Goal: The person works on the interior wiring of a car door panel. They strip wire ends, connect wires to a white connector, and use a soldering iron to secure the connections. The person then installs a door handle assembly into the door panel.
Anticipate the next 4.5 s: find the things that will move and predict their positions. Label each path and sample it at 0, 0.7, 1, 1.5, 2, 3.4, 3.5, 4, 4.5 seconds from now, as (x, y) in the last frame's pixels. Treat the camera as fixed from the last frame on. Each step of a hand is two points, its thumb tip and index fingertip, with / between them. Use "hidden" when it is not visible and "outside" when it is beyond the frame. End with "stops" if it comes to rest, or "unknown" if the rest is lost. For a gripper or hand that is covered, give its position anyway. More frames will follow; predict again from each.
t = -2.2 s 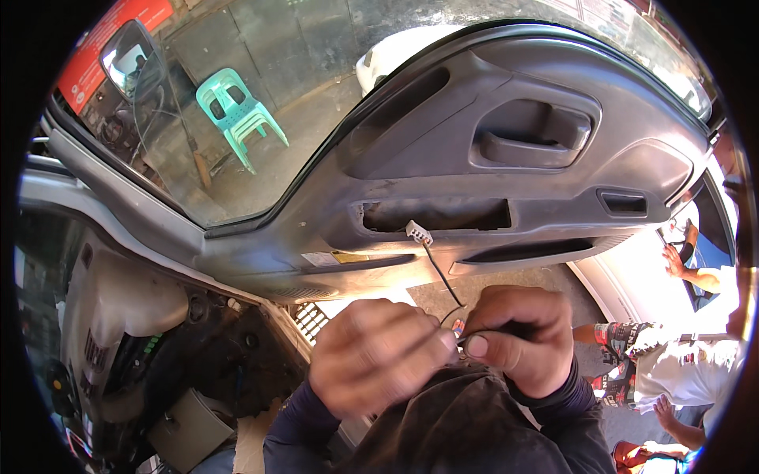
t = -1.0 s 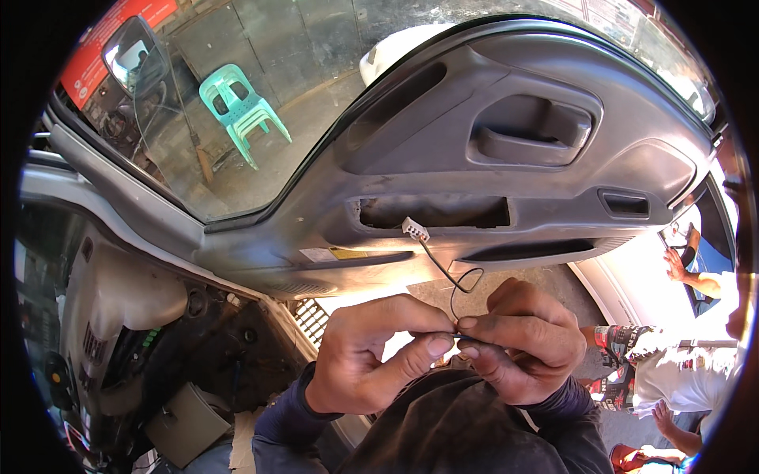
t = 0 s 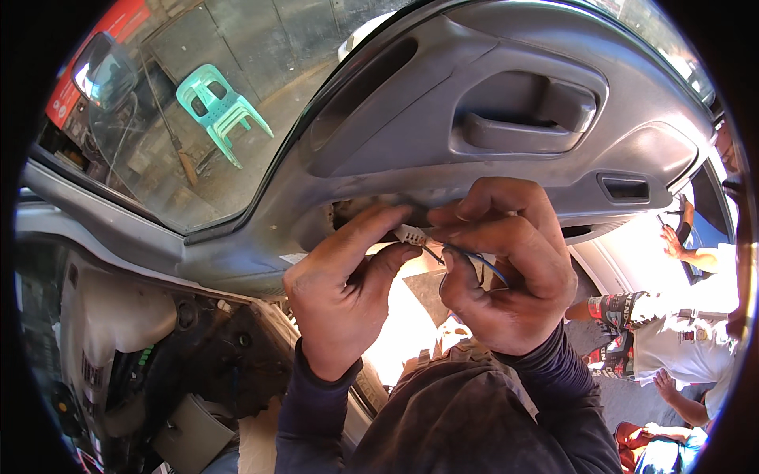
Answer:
blue jumper wire: (484, 268) (485, 265) (483, 260) (482, 260) (480, 261) (446, 338) stops
left hand: (408, 246)/(396, 211) (429, 249)/(410, 210) (426, 244)/(415, 206) (427, 238)/(416, 204) (415, 239)/(417, 205) (376, 251)/(355, 211) (348, 264)/(318, 229) outside outside
right hand: (454, 261)/(458, 239) (460, 257)/(454, 241) (461, 247)/(455, 236) (454, 243)/(454, 235) (457, 247)/(448, 235) (520, 342)/(523, 290) (525, 374)/(515, 336) (448, 381)/(442, 372) (398, 431)/(391, 429)

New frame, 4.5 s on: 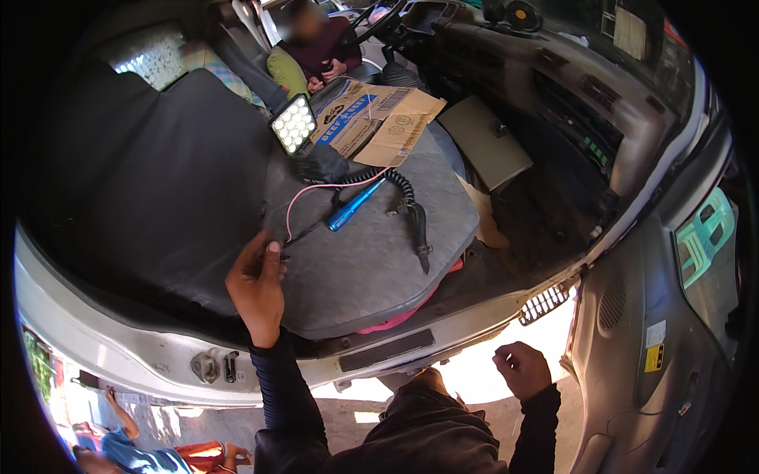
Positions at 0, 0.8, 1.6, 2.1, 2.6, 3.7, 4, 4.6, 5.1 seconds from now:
blue jumper wire: hidden hidden hidden hidden (507, 201) (519, 191) (545, 224) (549, 223) hidden
yellow-handled cutting pliers: hidden hidden hidden hidden hidden (521, 228) (534, 252) (539, 248) (505, 216)
pink wire: (311, 187) (296, 173) (277, 194) (316, 182) stops
left hand: (275, 240)/(272, 233) (294, 230)/(290, 230) (282, 236)/(280, 242) (254, 216)/(234, 244) (514, 207)/(510, 195) (520, 193)/(516, 192) (542, 223)/(541, 218) (555, 224)/(540, 217) (543, 205)/(524, 200)
right hand: (495, 359)/(498, 353) (370, 266)/(365, 240) (393, 272)/(398, 248) (552, 290)/(555, 286) (505, 211)/(514, 200) (515, 242)/(518, 243) (524, 269)/(531, 268) (531, 259)/(529, 267) (499, 231)/(508, 227)

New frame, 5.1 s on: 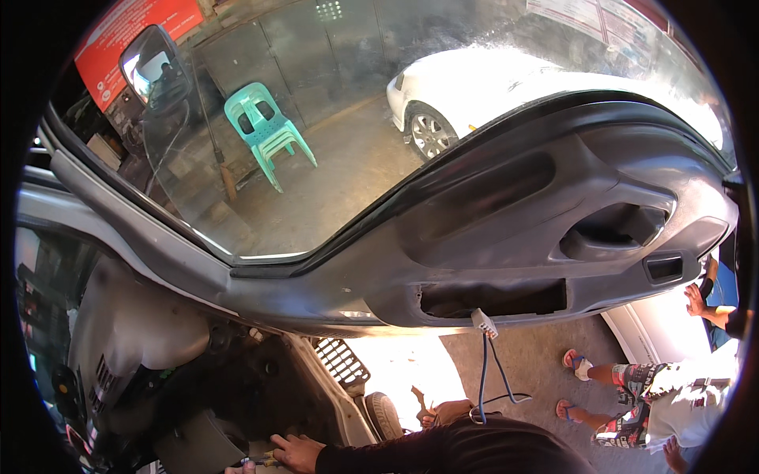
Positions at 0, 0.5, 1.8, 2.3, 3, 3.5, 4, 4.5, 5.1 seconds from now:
yellow-handled cutting pliers: (268, 459) hidden hidden hidden hidden (312, 465) (331, 462) stops
left hand: (248, 459)/(250, 470) (248, 450)/(247, 456) outside/(300, 471) outside/(298, 472) outside outside outside/(293, 473) outside/(298, 473) outside
right hand: (285, 464)/(277, 453) (284, 428)/(283, 415) outside/(316, 472) (305, 472)/(286, 465) (303, 417)/(301, 414) outside/(319, 463) outside/(346, 468) outside/(339, 459) (338, 471)/(331, 457)

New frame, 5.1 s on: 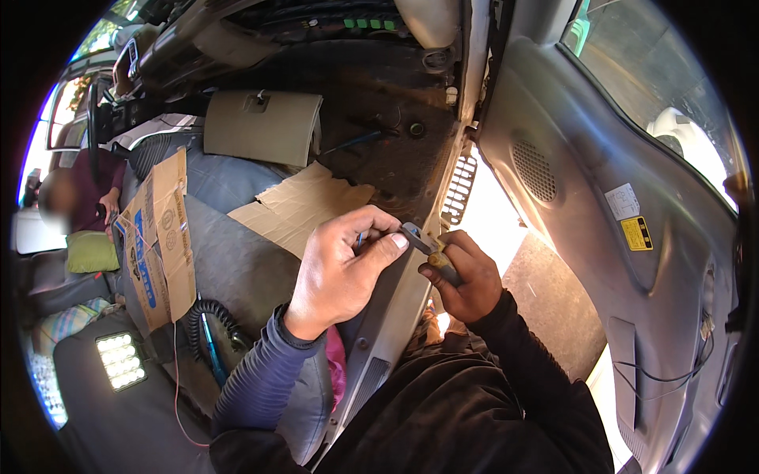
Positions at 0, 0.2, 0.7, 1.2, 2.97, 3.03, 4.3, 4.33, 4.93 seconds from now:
blue jumper wire: (359, 242) (391, 300) (347, 219) (281, 230) (442, 317) (448, 319) (639, 438) (639, 444) (682, 399)
yellow-handled cutting pliers: (432, 252) (433, 244) (395, 225) (368, 193) hidden hidden hidden hidden hidden
left hand: (404, 238)/(401, 239) (403, 239)/(396, 247) (376, 206)/(350, 220) (346, 180)/(333, 185) (531, 388)/(537, 378) (541, 391)/(554, 386) (644, 461)/(652, 439) (647, 457)/(657, 438) (682, 311)/(698, 284)
right hand: (423, 274)/(436, 254) (424, 263)/(435, 244) (390, 245)/(401, 231) (376, 216)/(384, 200) (541, 371)/(529, 370) (568, 371)/(547, 383) (639, 426)/(664, 429) (647, 425)/(669, 429) (694, 371)/(706, 362)

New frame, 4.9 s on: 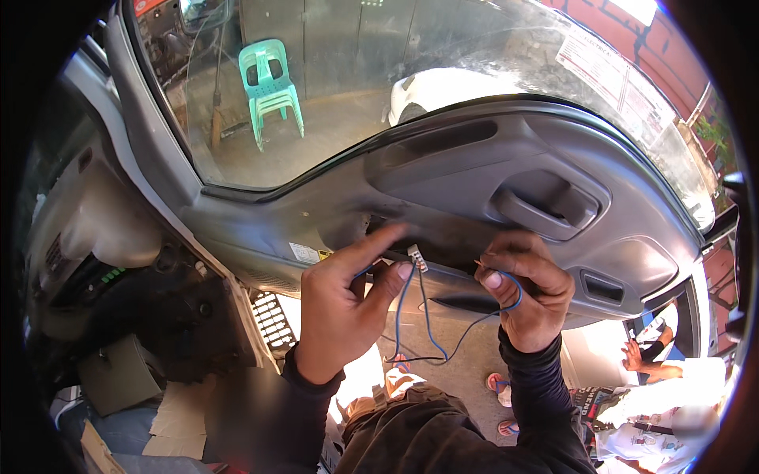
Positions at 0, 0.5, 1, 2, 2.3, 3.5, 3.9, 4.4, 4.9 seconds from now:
white plastic connector: (417, 258) (430, 262) (429, 264) (433, 263) (433, 264) (428, 267) (426, 262) stops
blue jumper wire: (498, 312) (483, 303) (483, 298) (482, 284) (485, 286) (485, 286) (466, 297) (448, 320) (470, 356)
left hand: (405, 269)/(400, 233) (421, 278)/(424, 240) (433, 280)/(424, 249) (430, 281)/(430, 252) (432, 282)/(430, 253) (434, 285)/(431, 254) (430, 283)/(426, 252) (343, 288)/(301, 250) (334, 390)/(325, 348)
right hand: (480, 283)/(485, 260) (455, 278)/(457, 254) (451, 277)/(446, 256) (460, 271)/(446, 257) (456, 274)/(446, 256) (470, 270)/(443, 256) (460, 273)/(445, 251) (508, 350)/(505, 326) (373, 437)/(369, 416)

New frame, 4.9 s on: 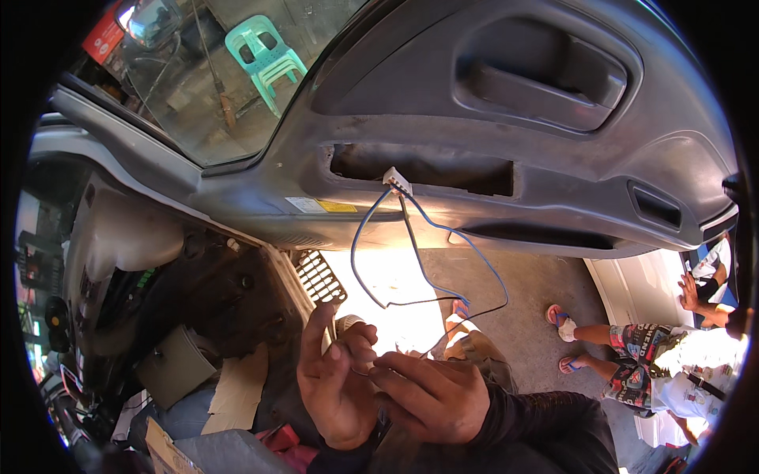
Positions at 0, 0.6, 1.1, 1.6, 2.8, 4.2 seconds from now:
blue jumper wire: (505, 296) (497, 243) (458, 227) (458, 238) (477, 248) (462, 259)
left hand: (337, 350)/(330, 304) (276, 410)/(248, 380) outside outside outside outside
right hand: (394, 398)/(383, 375) (459, 390)/(452, 368) (476, 349)/(457, 337) (480, 348)/(465, 336) (487, 406)/(468, 407) (483, 413)/(465, 409)

